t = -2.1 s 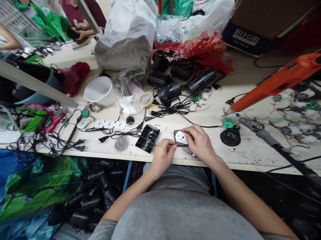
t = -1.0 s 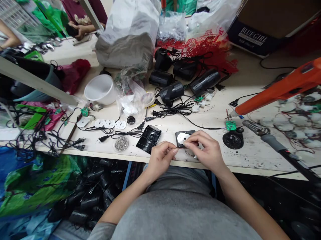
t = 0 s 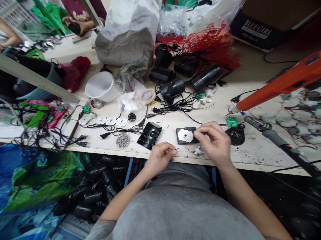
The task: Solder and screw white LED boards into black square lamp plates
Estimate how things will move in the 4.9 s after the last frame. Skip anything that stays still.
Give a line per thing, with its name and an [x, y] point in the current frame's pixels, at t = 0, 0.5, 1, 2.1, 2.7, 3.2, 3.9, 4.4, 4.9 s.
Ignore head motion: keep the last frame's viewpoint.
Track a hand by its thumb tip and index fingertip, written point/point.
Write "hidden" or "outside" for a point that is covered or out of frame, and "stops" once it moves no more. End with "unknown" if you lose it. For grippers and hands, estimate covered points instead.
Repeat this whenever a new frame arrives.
left hand: [180, 150]/[176, 154] [177, 149]/[174, 152] [178, 149]/[176, 152] [181, 145]/[178, 149] [179, 143]/[176, 148] [178, 147]/[178, 150] stops
right hand: [194, 132]/[193, 137] [192, 133]/[190, 136] [188, 139]/[186, 140] [182, 143]/[182, 145] [181, 143]/[181, 147] [182, 143]/[180, 147] [179, 145]/[179, 149] [189, 141]/[189, 139] unknown

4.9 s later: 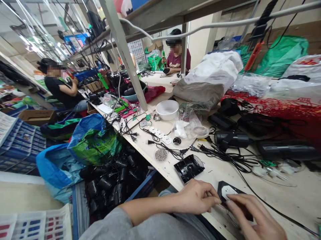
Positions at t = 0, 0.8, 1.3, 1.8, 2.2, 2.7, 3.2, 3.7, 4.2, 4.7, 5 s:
black soldering iron stand with coil: outside outside outside outside outside outside [286, 235] stops
left hand: [220, 203]/[219, 205] [221, 201]/[217, 204] [226, 204]/[220, 207] [225, 203]/[221, 205] [225, 202]/[221, 204] [230, 204]/[222, 202] [271, 227]/[267, 229] [267, 217]/[262, 215] [265, 215]/[258, 212] stops

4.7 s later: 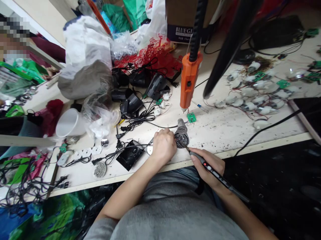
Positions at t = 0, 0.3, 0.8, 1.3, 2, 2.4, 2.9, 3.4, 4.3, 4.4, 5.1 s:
soldering iron: [212, 170] [212, 171] [219, 169] [217, 170] [213, 169] [213, 174] [164, 160] [153, 159] [139, 172] [139, 173] [151, 168]
white LED board: [150, 149] [150, 149] hidden hidden hidden hidden [152, 153] [145, 151] [134, 158] [133, 157] [138, 152]
black square lamp plate: [158, 144] [158, 144] [158, 144] [158, 144] [158, 144] [158, 144] [159, 149] [152, 149] [141, 154] [139, 154] [140, 152]
left hand: [172, 138]/[171, 139] [172, 139]/[172, 139] [172, 139]/[172, 140] [172, 138]/[174, 140] [172, 138]/[174, 140] [161, 150]/[157, 155] [144, 166]/[145, 169] [142, 163]/[144, 166] [141, 164]/[143, 165] [141, 163]/[144, 164] [124, 157]/[128, 159]
right hand: [194, 154]/[190, 150] [193, 154]/[189, 150] [199, 154]/[195, 149] [196, 154]/[193, 148] [193, 153]/[189, 148] [195, 158]/[190, 150] [162, 154]/[153, 149] [151, 155]/[144, 151] [141, 169]/[133, 166] [142, 167]/[134, 166] [149, 155]/[140, 150]

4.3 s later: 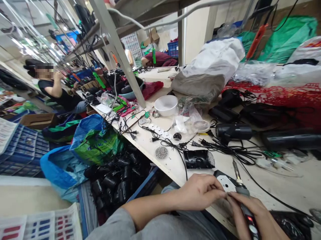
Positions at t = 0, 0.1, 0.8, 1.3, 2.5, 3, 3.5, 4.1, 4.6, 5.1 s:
soldering iron: [248, 213] [245, 214] [269, 231] [251, 221] outside [245, 211] [241, 209] [241, 208] outside outside
left hand: [224, 195]/[222, 196] [223, 194]/[223, 197] [213, 171]/[212, 175] [224, 190]/[220, 195] [222, 187]/[213, 189] [222, 190]/[211, 189] [219, 185]/[211, 187] [219, 185]/[210, 189] [217, 184]/[210, 186] [216, 183]/[210, 187]
right hand: [226, 201]/[226, 193] [227, 200]/[225, 193] [244, 199]/[241, 185] [236, 196]/[232, 189] [268, 234]/[263, 212] [232, 193]/[229, 179] [226, 193]/[226, 180] [227, 194]/[226, 179] [256, 229]/[251, 209] [248, 224]/[242, 209]

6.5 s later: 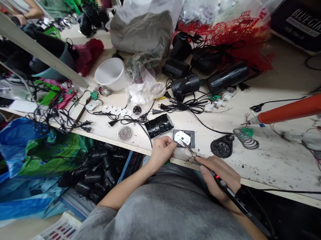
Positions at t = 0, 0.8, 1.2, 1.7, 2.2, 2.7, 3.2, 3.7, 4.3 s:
soldering iron: [223, 185] [263, 200] [259, 197] [222, 177] [192, 158] [211, 168] [216, 185] [214, 185] [221, 187]
right hand: [203, 165]/[195, 158] [239, 171]/[237, 164] [237, 170]/[236, 164] [206, 157]/[207, 149] [184, 147]/[181, 139] [195, 152]/[193, 142] [198, 167]/[191, 160] [196, 166]/[190, 161] [201, 167]/[198, 159]

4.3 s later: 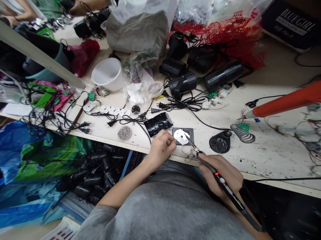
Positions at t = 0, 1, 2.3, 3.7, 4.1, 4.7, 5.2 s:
soldering iron: [221, 180] [219, 173] [197, 144] [197, 146] [209, 151] [216, 160] [217, 164]
small white motor with wires: [195, 154] [201, 153] [187, 135] [185, 136] [192, 133] [198, 139] [200, 141]
left hand: [172, 140]/[173, 142] [176, 140]/[176, 140] [178, 152]/[178, 154] [179, 141]/[184, 126] [181, 141]/[183, 126] [186, 140]/[185, 142] [191, 147]/[187, 155]
right hand: [200, 162]/[198, 155] [200, 158]/[202, 152] [186, 135]/[184, 130] [188, 139]/[182, 133] [196, 137]/[194, 132] [198, 141]/[201, 139] [200, 144]/[203, 143]

